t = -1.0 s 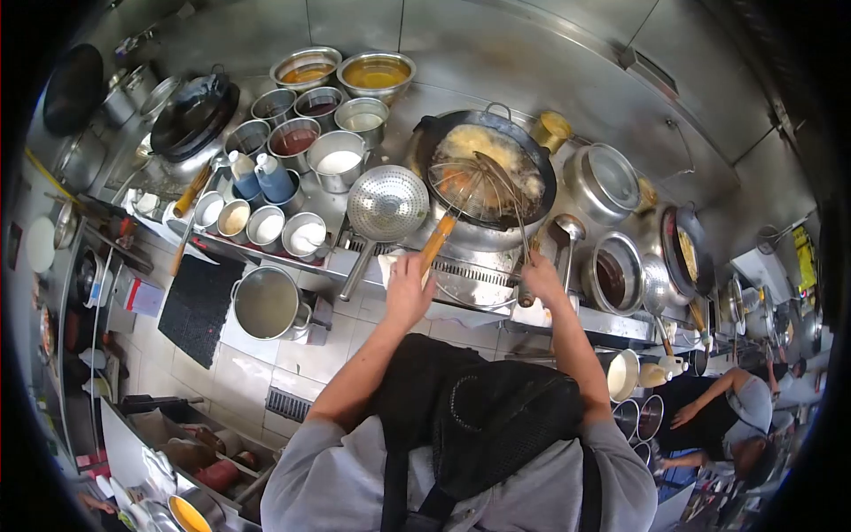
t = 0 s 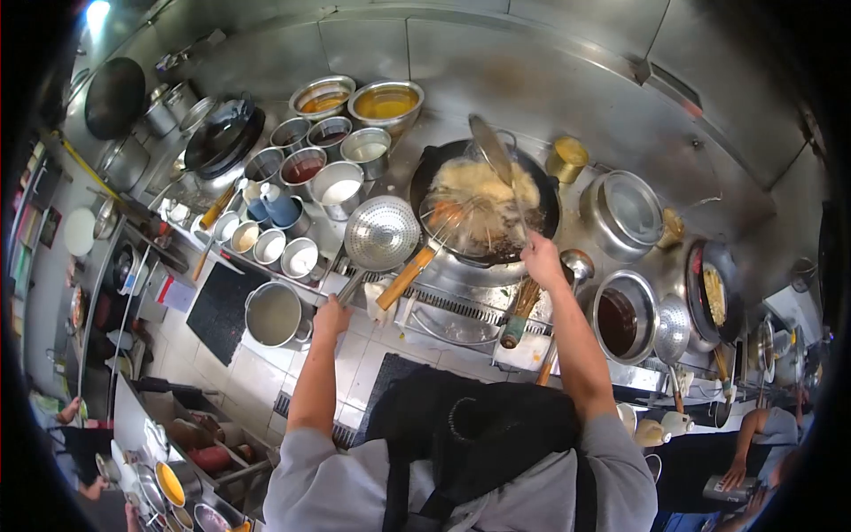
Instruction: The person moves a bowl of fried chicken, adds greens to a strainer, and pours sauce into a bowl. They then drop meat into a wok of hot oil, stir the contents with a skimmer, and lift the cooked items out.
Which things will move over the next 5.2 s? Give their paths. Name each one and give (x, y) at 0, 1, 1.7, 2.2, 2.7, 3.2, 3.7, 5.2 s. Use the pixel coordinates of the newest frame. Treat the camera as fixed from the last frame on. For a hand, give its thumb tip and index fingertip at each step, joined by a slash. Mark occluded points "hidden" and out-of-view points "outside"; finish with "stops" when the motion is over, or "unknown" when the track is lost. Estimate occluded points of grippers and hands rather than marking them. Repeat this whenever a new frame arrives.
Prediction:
perforated steel skimmer: (382, 234) (402, 155) (610, 165) (422, 124) (393, 148) (399, 155) (385, 153) (479, 137)
fine mesh strainer: (491, 149) (615, 212) (698, 261) (527, 164) (540, 177) (482, 143) (465, 143) (495, 145)
left hand: (349, 306)/(334, 297) (391, 258)/(388, 268) (559, 201)/(570, 168) (403, 237)/(383, 199) (365, 250)/(348, 217) (367, 250)/(352, 214) (362, 250)/(344, 217) (457, 207)/(458, 189)
right hand: (527, 244)/(523, 226) (603, 331)/(604, 314) (641, 381)/(648, 366) (563, 282)/(560, 261) (544, 279)/(546, 263) (544, 258)/(539, 241) (537, 243)/(528, 230) (550, 277)/(549, 254)

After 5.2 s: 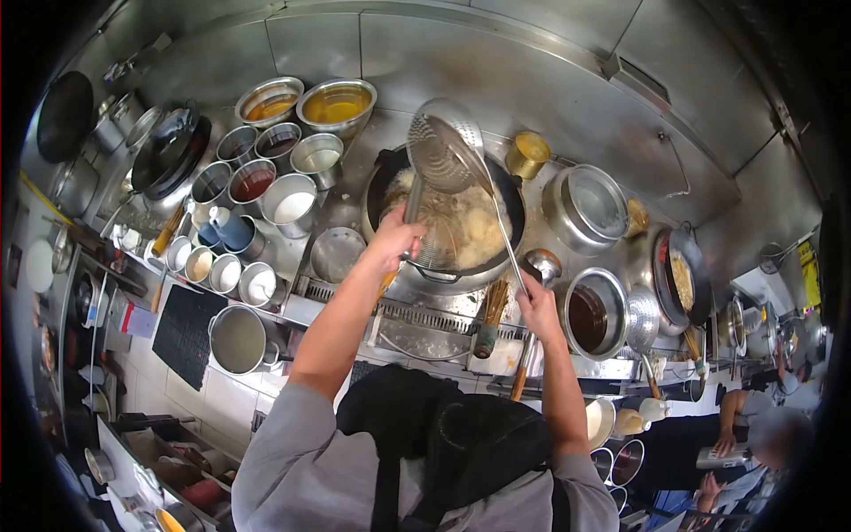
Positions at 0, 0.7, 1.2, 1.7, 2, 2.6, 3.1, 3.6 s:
perforated steel skimmer: (443, 146) (428, 135) (395, 139) (420, 149) (430, 145) (437, 149) stops
fine mesh strainer: (460, 153) (483, 149) (495, 209) (523, 177) (515, 185) (505, 177) (479, 163) (522, 184)
left hand: (422, 226)/(421, 204) (427, 211)/(422, 194) (380, 222)/(357, 192) (388, 221)/(375, 186) (398, 213)/(386, 180) (430, 215)/(415, 192) (431, 222)/(414, 198) (421, 213)/(397, 180)
right hand: (523, 290)/(521, 267) (524, 292)/(524, 269) (535, 338)/(532, 319) (532, 306)/(536, 286) (524, 298)/(524, 281) (509, 283)/(507, 272) (502, 290)/(498, 269) (530, 294)/(528, 278)

